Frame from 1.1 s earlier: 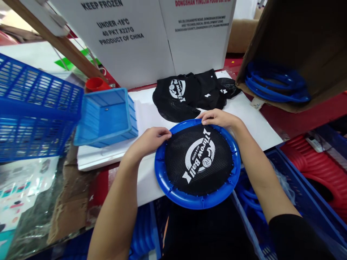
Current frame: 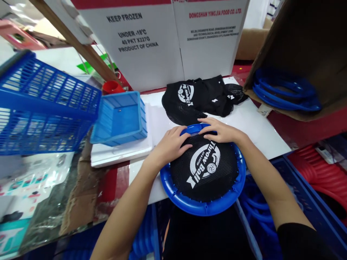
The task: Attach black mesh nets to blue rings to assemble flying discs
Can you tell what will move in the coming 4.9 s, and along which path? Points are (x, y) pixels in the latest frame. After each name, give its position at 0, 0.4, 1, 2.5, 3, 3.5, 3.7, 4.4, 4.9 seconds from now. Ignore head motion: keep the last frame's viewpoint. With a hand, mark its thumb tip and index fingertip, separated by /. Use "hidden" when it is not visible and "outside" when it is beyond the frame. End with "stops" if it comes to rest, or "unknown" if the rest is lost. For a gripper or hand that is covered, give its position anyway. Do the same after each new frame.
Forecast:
blue ring with black Throw Ball mesh: (203, 168) (202, 170) (202, 172) (201, 170) (201, 170) (201, 170) (201, 170) (201, 172) (201, 175)
left hand: (190, 145)/(190, 138) (187, 140)/(187, 140) (186, 135)/(186, 136) (184, 132)/(184, 133) (184, 133)/(184, 133) (184, 133)/(183, 132) (182, 134)/(184, 133) (193, 145)/(192, 139) (193, 142)/(193, 142)
right hand: (205, 137)/(199, 136) (200, 137)/(203, 136) (199, 141)/(194, 139) (200, 129)/(199, 129) (200, 130)/(200, 130) (200, 130)/(201, 130) (199, 129)/(197, 129) (201, 139)/(194, 141) (200, 142)/(194, 143)

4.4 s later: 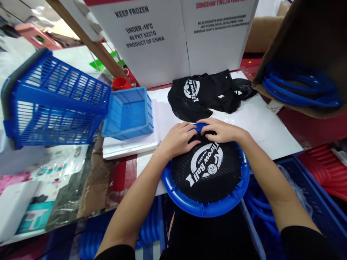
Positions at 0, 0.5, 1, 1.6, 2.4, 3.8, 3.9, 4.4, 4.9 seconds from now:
blue ring with black Throw Ball mesh: (206, 168) (206, 171) (205, 171) (204, 168) (204, 168) (210, 147) (211, 147) (206, 171) (210, 173)
left hand: (199, 141)/(198, 135) (198, 138)/(198, 138) (195, 130)/(197, 132) (193, 128)/(196, 125) (192, 131)/(201, 132) (195, 134)/(188, 134) (198, 138)/(190, 135) (198, 153)/(207, 135) (201, 146)/(202, 137)
right hand: (206, 135)/(200, 137) (205, 138)/(199, 139) (201, 129)/(202, 131) (200, 126)/(202, 128) (199, 126)/(199, 127) (221, 119)/(222, 122) (223, 122)/(225, 124) (227, 127)/(231, 131) (212, 147)/(204, 138)

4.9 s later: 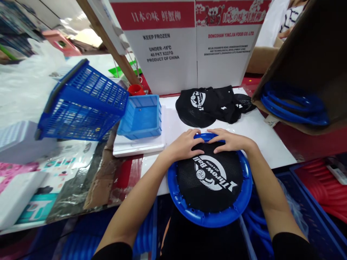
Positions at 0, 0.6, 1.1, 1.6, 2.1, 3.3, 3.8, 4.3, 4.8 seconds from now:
blue ring with black Throw Ball mesh: (210, 178) (206, 181) (206, 179) (206, 177) (205, 178) (204, 179) (199, 183) (196, 179) (200, 166)
blue plastic cover ring: hidden hidden hidden hidden hidden hidden hidden (295, 106) (346, 107)
left hand: (203, 152)/(204, 144) (199, 145)/(199, 145) (197, 138)/(198, 141) (199, 136)/(199, 135) (197, 137)/(199, 137) (200, 138)/(202, 140) (200, 141)/(200, 142) (196, 141)/(200, 140) (194, 135)/(197, 132)
right hand: (213, 153)/(206, 145) (211, 145)/(213, 145) (211, 137)/(212, 139) (210, 137)/(210, 139) (210, 137)/(210, 140) (206, 137)/(204, 139) (203, 143)/(204, 144) (275, 116)/(276, 108) (320, 154)/(312, 155)

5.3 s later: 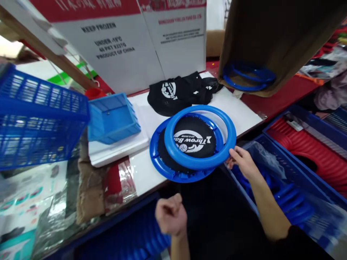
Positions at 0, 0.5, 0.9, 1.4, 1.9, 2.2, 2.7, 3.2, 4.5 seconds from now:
blue ring with black Throw Ball mesh: (186, 147) (185, 144) (189, 168) (185, 178) (193, 177) (198, 176) (199, 177) (198, 173) (199, 154)
blue plastic cover ring: (200, 137) (198, 137) (197, 149) (182, 181) (191, 179) (197, 177) (200, 175) (199, 171) (199, 153)
left hand: (163, 200)/(172, 204) (216, 170)/(210, 162) (227, 193)/(202, 163) (235, 220)/(206, 170) (244, 223)/(209, 164) (249, 222)/(209, 163) (250, 222)/(215, 164) (242, 215)/(211, 159) (201, 177)/(198, 179)
right hand: (227, 151)/(230, 157) (223, 163)/(214, 154) (245, 170)/(233, 155) (250, 202)/(226, 185) (248, 202)/(227, 189) (252, 202)/(233, 189) (255, 201)/(235, 188) (253, 198)/(233, 189) (215, 188)/(207, 186)

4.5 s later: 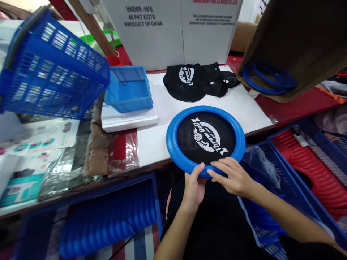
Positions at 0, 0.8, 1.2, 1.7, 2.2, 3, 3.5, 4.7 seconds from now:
blue ring with black Throw Ball mesh: (205, 141) (199, 138) (200, 137) (221, 131) (225, 136) (227, 143) (231, 143) (215, 131)
blue plastic cover ring: (205, 141) (199, 138) (200, 137) (221, 131) (225, 136) (228, 139) (232, 140) (215, 131)
left hand: (204, 163)/(199, 165) (199, 166)/(190, 155) (198, 165)/(189, 154) (219, 148)/(212, 140) (255, 165)/(227, 137) (279, 169)/(241, 133) (280, 171)/(239, 131) (220, 156)/(210, 150)
right hand: (215, 176)/(208, 172) (235, 152)/(230, 147) (235, 154)/(235, 146) (241, 160)/(232, 151) (277, 158)/(264, 142) (287, 159)/(277, 144) (294, 162)/(279, 147) (250, 143)/(242, 141)

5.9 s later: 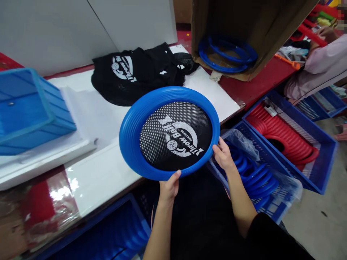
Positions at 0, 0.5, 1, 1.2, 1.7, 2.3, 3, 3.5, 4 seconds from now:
blue ring with black Throw Ball mesh: (171, 134) (175, 134) (176, 140) (174, 137) (176, 134) (182, 184) (174, 197) (177, 189) (183, 193)
blue plastic cover ring: (170, 134) (174, 134) (176, 140) (174, 137) (176, 134) (182, 184) (174, 199) (177, 190) (184, 194)
left hand: (182, 167)/(170, 154) (179, 170)/(168, 156) (184, 170)/(175, 161) (189, 169)/(179, 159) (188, 169)/(182, 158) (159, 206)/(161, 206) (146, 223)/(153, 221) (159, 209)/(157, 186) (153, 220)/(153, 196)
right hand: (212, 145)/(210, 136) (214, 147)/(212, 139) (207, 151)/(220, 137) (204, 148)/(218, 137) (206, 149)/(216, 137) (208, 177)/(197, 166) (194, 211)/(180, 190) (203, 199)/(194, 183) (212, 198)/(198, 179)

